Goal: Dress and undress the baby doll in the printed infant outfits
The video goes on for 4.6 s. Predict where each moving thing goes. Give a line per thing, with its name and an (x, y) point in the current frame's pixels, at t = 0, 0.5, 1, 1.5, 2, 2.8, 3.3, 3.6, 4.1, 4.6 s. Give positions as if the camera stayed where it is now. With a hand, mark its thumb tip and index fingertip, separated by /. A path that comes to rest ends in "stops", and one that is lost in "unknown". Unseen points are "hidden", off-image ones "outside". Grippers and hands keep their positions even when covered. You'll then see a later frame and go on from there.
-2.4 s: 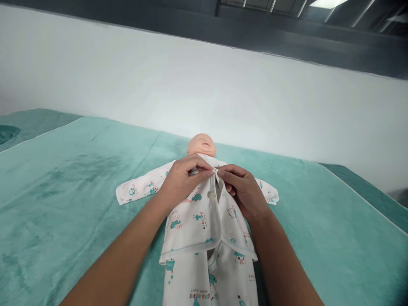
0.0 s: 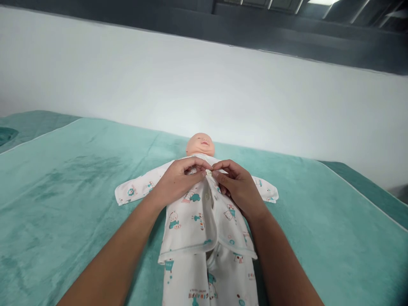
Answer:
left hand: (205, 172)/(212, 170) (203, 171)/(211, 171) (195, 168)/(210, 167) (195, 167)/(207, 164) (196, 167)/(207, 167) (209, 198)/(210, 200) (215, 194)/(207, 201) (215, 194)/(207, 200) stops
right hand: (214, 172)/(213, 171) (215, 171)/(215, 170) (216, 172)/(211, 171) (219, 171)/(211, 163) (213, 171)/(203, 161) (211, 204)/(229, 218) (219, 192)/(226, 205) (217, 190)/(225, 206) (221, 188)/(222, 205) (213, 204)/(217, 199)

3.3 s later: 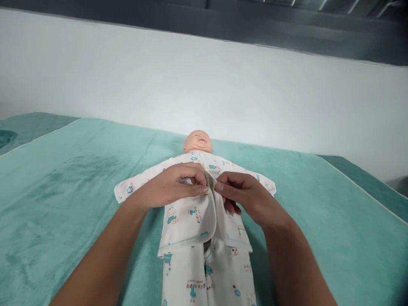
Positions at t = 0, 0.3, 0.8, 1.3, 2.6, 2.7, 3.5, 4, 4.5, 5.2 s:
white teal-printed baby shirt: (202, 201) (203, 200) (203, 199) (202, 200) (203, 200) (203, 199) (200, 197) (200, 196) (201, 199) (201, 188)
left hand: (210, 188)/(203, 195) (211, 187)/(203, 194) (211, 185)/(203, 194) (213, 186)/(203, 196) (204, 181)/(210, 178) (202, 180)/(210, 183) (196, 179)/(206, 191) (196, 174)/(208, 185) (190, 172)/(205, 180) (112, 188)/(124, 176)
right hand: (215, 186)/(222, 199) (212, 184)/(221, 199) (216, 182)/(218, 199) (209, 198)/(213, 193) (215, 187)/(216, 187) (215, 185)/(215, 187) (213, 229)/(222, 237) (202, 241)/(207, 239) (198, 257)/(199, 270) (263, 180)/(255, 170)

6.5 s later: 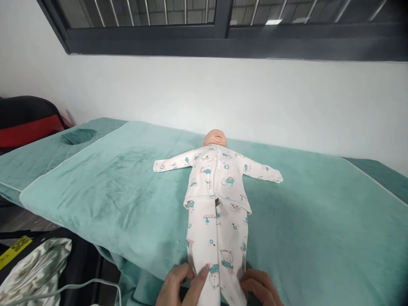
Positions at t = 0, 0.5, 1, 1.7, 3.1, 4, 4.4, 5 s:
white teal-printed baby shirt: (217, 174) (217, 174) (217, 174) (217, 174) (217, 174) (221, 161) (219, 170) (219, 171)
cream green-printed baby outfit: hidden hidden hidden hidden (83, 201) (324, 212) (296, 174) (296, 174)

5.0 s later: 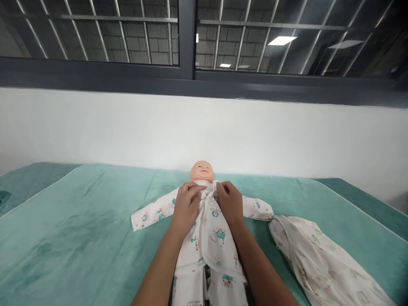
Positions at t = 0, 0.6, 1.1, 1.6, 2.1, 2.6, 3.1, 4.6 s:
white teal-printed baby shirt: (206, 226) (206, 225) (206, 225) (205, 222) (206, 222) (205, 219) (207, 222) (200, 209)
left hand: (197, 192)/(206, 187) (198, 204)/(207, 198) (197, 205)/(209, 198) (198, 204)/(209, 199) (198, 205)/(207, 203) (209, 218)/(212, 216) (208, 216)/(212, 217) (168, 195)/(169, 194)
right hand: (219, 185)/(218, 194) (207, 205)/(211, 211) (212, 201)/(213, 207) (211, 200)/(210, 204) (213, 197)/(212, 200) (212, 220)/(223, 231) (220, 223)/(223, 232) (222, 204)/(231, 213)

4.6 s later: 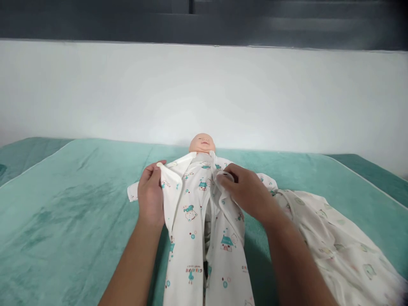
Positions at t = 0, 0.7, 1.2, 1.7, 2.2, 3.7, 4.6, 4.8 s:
baby doll: (203, 150) (203, 150) (203, 150) (203, 150) (203, 150) (203, 150) (219, 146) (218, 147)
white teal-printed baby shirt: (199, 182) (204, 186) (236, 189) (239, 190) (242, 191) (231, 179) (181, 200) (177, 202)
left hand: (162, 166)/(164, 165) (154, 169)/(153, 160) (176, 174)/(183, 163) (174, 175)/(180, 164) (177, 174)/(179, 164) (162, 169)/(165, 171) (154, 176)/(161, 171) (158, 174)/(160, 156)
right hand: (224, 176)/(233, 186) (241, 165)/(239, 159) (267, 168)/(267, 166) (256, 170)/(256, 173) (258, 171)/(261, 176) (171, 171)/(169, 171) (187, 161)/(192, 157) (183, 162)/(187, 158)

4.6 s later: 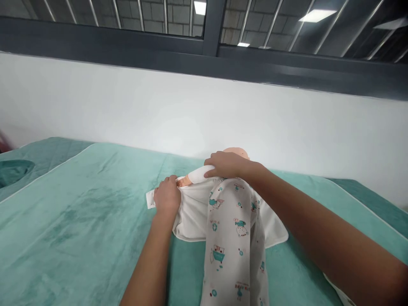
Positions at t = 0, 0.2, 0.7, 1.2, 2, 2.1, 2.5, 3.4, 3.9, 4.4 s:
baby doll: (232, 163) (231, 164) (215, 169) (219, 170) (204, 170) (199, 166) (198, 173) (204, 175) stops
white teal-printed baby shirt: (196, 211) (194, 212) (183, 213) (252, 212) (251, 215) (250, 214) (250, 216) (256, 219) stops
white teal-printed baby pants: (234, 243) (234, 243) (234, 243) (234, 243) (234, 243) (234, 243) (234, 243) (222, 265) outside outside
left hand: (172, 186)/(177, 182) (176, 184)/(178, 168) (172, 186)/(181, 179) (177, 188)/(183, 174) (239, 185)/(240, 180) (235, 180)/(237, 176) (239, 187)/(239, 181) (204, 192)/(196, 207) (199, 250)/(200, 218) (203, 305)/(196, 259)
right hand: (205, 175)/(208, 171) (202, 176)/(204, 172) (223, 173)/(216, 170) (259, 190)/(252, 183) (264, 189)/(259, 186) (268, 190)/(263, 186) (276, 187)/(276, 184) (236, 201)/(236, 203) (241, 221)/(242, 222) (243, 275)/(242, 263)

